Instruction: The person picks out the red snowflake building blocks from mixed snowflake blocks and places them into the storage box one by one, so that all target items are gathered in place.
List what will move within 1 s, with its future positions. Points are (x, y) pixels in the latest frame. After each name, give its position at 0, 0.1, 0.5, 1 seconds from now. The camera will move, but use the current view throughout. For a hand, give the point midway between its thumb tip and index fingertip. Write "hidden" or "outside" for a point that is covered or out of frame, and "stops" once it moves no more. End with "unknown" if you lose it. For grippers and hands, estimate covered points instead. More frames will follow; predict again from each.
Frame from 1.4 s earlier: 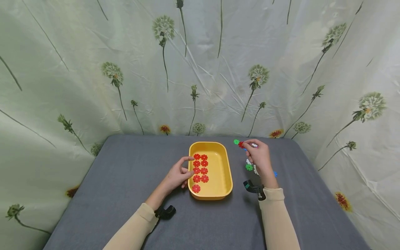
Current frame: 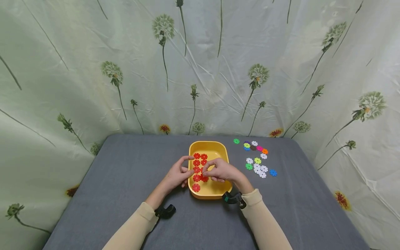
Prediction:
red snowflake block: (204, 177) (204, 180) (204, 187) (205, 189)
right hand: (201, 176) (201, 179) (202, 187) (202, 187)

